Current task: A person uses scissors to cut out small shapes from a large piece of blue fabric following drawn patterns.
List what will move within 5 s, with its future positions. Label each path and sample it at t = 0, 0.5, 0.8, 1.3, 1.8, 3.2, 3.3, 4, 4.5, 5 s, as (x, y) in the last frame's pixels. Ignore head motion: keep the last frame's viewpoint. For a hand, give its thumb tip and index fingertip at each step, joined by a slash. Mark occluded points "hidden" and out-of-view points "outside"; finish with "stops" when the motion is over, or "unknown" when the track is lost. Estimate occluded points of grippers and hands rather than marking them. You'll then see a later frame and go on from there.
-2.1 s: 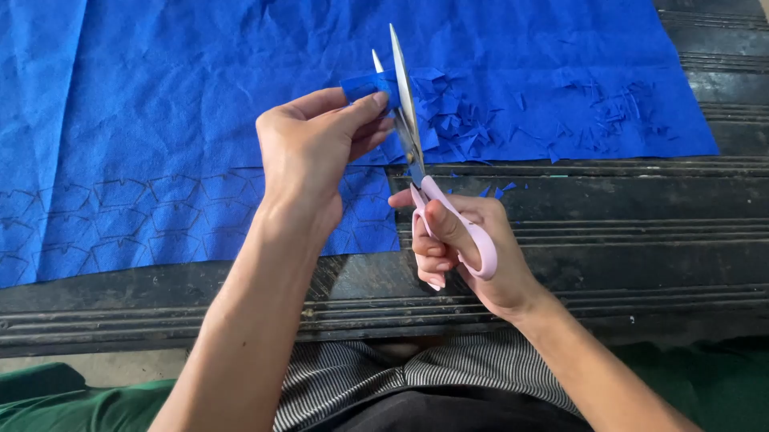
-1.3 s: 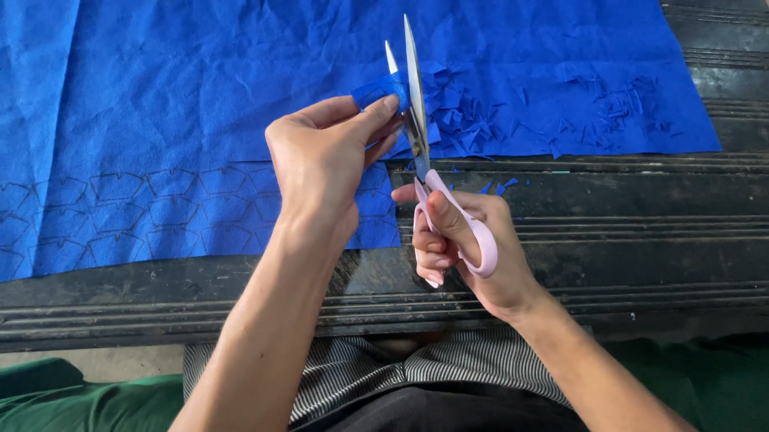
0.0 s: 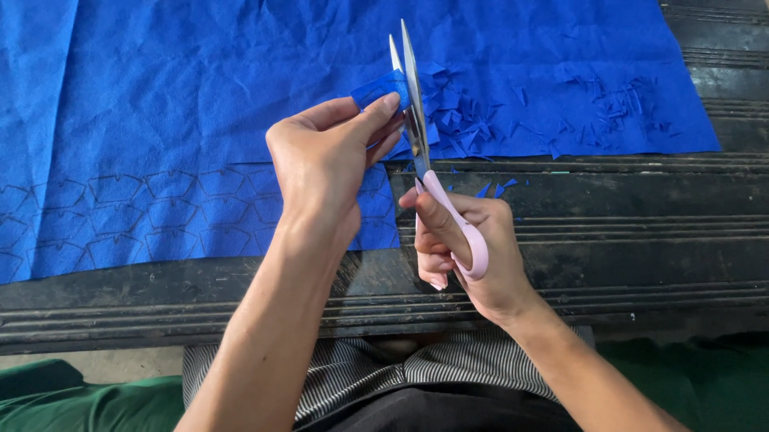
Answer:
pink-handled scissors: (422, 160) (429, 154) (410, 166) stops
small blue fabric piece: (383, 92) (359, 88) (368, 83) (376, 84) (378, 87) (378, 85) (378, 85) (379, 87) (367, 91) (380, 96)
left hand: (397, 96)/(368, 107) (369, 102)/(362, 95) (382, 94)/(360, 96) (383, 91)/(362, 97) (386, 92)/(361, 99) (389, 89)/(368, 95) (388, 88)/(369, 94) (391, 90)/(372, 95) (373, 95)/(358, 83) (385, 97)/(379, 101)
right hand: (413, 185)/(421, 246) (432, 177)/(403, 208) (414, 198)/(388, 210) (422, 191)/(392, 211) (428, 198)/(397, 213) (419, 206)/(409, 227) (418, 208)/(410, 231) (407, 209)/(411, 245) (418, 217)/(394, 220) (425, 213)/(392, 211)

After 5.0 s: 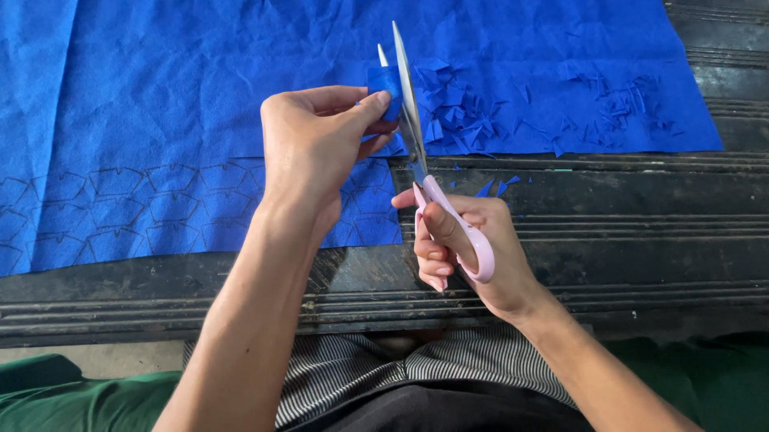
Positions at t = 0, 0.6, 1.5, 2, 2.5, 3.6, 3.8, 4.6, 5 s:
pink-handled scissors: (418, 166) (420, 165) (416, 167) (418, 164) (422, 164) (422, 164) (432, 156) (413, 170) (419, 166)
small blue fabric piece: (384, 91) (389, 97) (383, 103) (382, 97) (386, 100) (388, 98) (381, 100) (376, 78) (388, 83)
left hand: (389, 93)/(383, 97) (394, 98)/(387, 104) (387, 88)/(391, 102) (389, 85)/(394, 98) (395, 87)/(398, 100) (394, 86)/(397, 100) (386, 90)/(385, 98) (376, 85)/(368, 75) (395, 90)/(380, 87)
right hand: (429, 210)/(395, 207) (427, 206)/(397, 206) (418, 210)/(401, 219) (422, 207)/(400, 211) (432, 213)/(400, 208) (418, 210)/(407, 219) (425, 196)/(408, 208) (417, 214)/(389, 215) (431, 212)/(391, 208)

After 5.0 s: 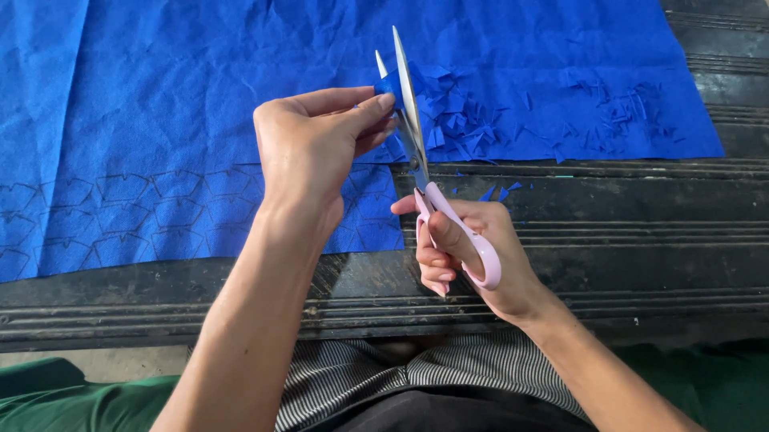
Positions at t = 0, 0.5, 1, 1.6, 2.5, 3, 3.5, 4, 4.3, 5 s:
pink-handled scissors: (419, 173) (421, 169) (423, 170) (424, 169) (421, 167) (423, 166) (423, 167) (429, 161) (460, 90) (454, 87)
small blue fabric piece: (389, 91) (395, 95) (396, 97) (386, 77) (394, 95) (399, 98) (396, 97) (385, 74) (394, 103) (400, 118)
left hand: (396, 98)/(381, 94) (401, 101)/(387, 96) (402, 103)/(387, 99) (381, 81)/(375, 76) (394, 100)/(388, 87) (399, 102)/(391, 95) (399, 102)/(391, 93) (370, 85)/(366, 81) (380, 104)/(371, 91) (408, 113)/(389, 106)
right hand: (432, 218)/(392, 214) (430, 212)/(398, 213) (428, 213)/(406, 221) (439, 213)/(397, 220) (435, 211)/(393, 214) (438, 208)/(396, 215) (432, 209)/(405, 217) (435, 200)/(398, 209) (423, 140)/(421, 127) (420, 141)/(424, 127)

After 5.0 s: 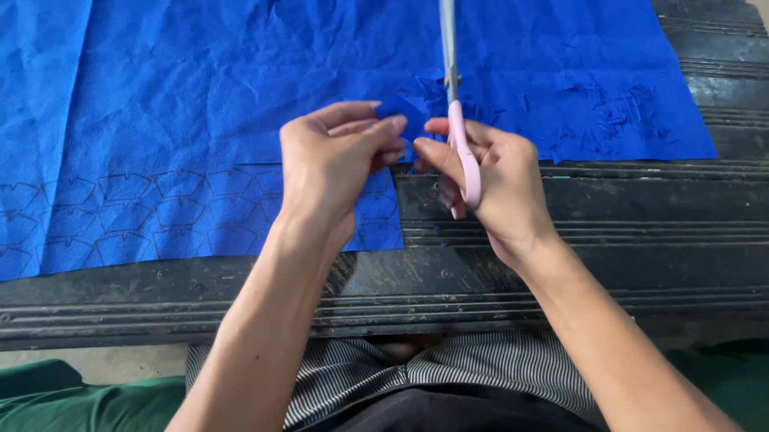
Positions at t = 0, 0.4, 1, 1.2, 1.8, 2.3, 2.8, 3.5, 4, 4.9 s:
pink-handled scissors: (452, 90) (434, 151) (431, 161) (432, 158) (435, 160) (436, 160) (435, 162) (433, 163) (447, 156) (471, 150)
small blue fabric piece: (399, 120) (378, 76) (393, 84) (397, 87) (401, 89) (402, 90) (400, 90) (400, 90) (371, 100) hidden
left hand: (407, 116)/(388, 109) (386, 85)/(360, 76) (402, 89)/(371, 88) (406, 96)/(377, 91) (409, 97)/(383, 95) (410, 98)/(384, 95) (410, 98)/(383, 96) (411, 96)/(382, 94) (377, 106)/(359, 103) (388, 145)/(379, 101)
right hand: (419, 143)/(422, 129) (431, 190)/(401, 196) (433, 203)/(402, 200) (439, 201)/(404, 199) (450, 199)/(403, 204) (449, 200)/(404, 201) (441, 203)/(412, 209) (433, 202)/(413, 213) (435, 205)/(423, 203) (454, 184)/(438, 186)

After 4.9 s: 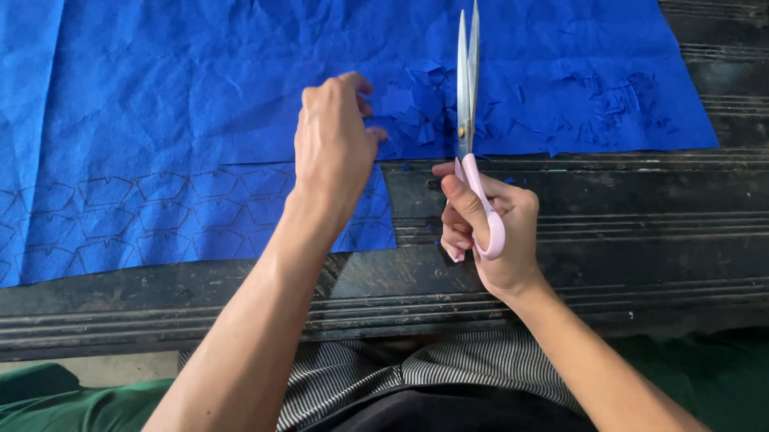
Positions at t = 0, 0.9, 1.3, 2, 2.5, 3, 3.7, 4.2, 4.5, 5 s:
pink-handled scissors: (465, 143) (454, 147) (436, 155) (433, 155) (423, 161) (424, 160) (429, 162) (428, 164) (433, 161) (426, 166)
small blue fabric piece: hidden (376, 77) (375, 67) (360, 81) (376, 82) (388, 95) (395, 101) (394, 101) (390, 100) (366, 78)
left hand: (381, 139)/(370, 93) (375, 75)/(371, 71) (381, 65)/(367, 50) (373, 82)/(349, 73) (393, 82)/(375, 76) (402, 94)/(382, 92) (410, 99)/(392, 98) (409, 101)/(390, 97) (405, 102)/(381, 93) (376, 86)/(368, 106)
right hand: (447, 180)/(431, 181) (435, 191)/(425, 185) (424, 203)/(409, 196) (425, 204)/(403, 194) (421, 202)/(396, 199) (424, 203)/(397, 198) (431, 206)/(403, 204) (425, 208)/(410, 215) (427, 203)/(412, 211) (433, 211)/(397, 205)

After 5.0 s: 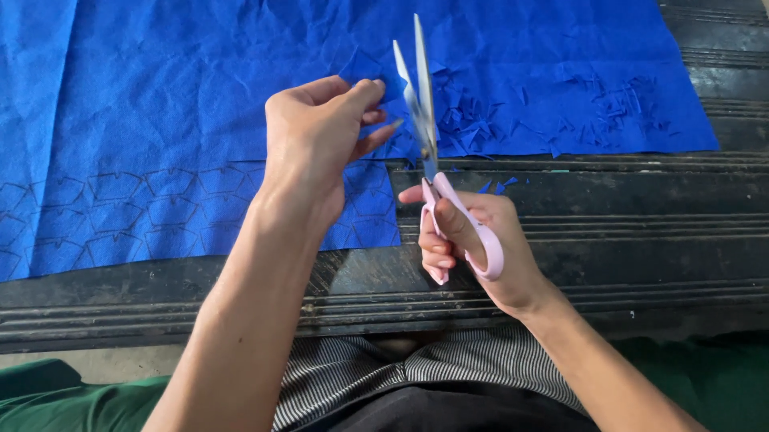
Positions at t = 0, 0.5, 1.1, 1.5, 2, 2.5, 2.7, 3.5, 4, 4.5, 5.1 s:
small blue fabric piece: (373, 76) (380, 86) (385, 89) (387, 88) (385, 86) (385, 87) (385, 88) (390, 89) (395, 94) stops
left hand: (382, 84)/(374, 104) (395, 92)/(381, 117) (400, 95)/(392, 119) (402, 93)/(388, 123) (401, 91)/(391, 111) (399, 93)/(387, 105) (399, 92)/(386, 102) (393, 83)/(394, 96) (401, 92)/(398, 101) stops
right hand: (438, 205)/(401, 202) (427, 205)/(396, 205) (430, 207)/(400, 204) (440, 209)/(406, 209) (430, 209)/(409, 214) (428, 213)/(409, 220) (426, 213)/(410, 220) (436, 201)/(399, 200) (434, 202)/(398, 199) (432, 202)/(408, 206) (428, 198)/(411, 212)

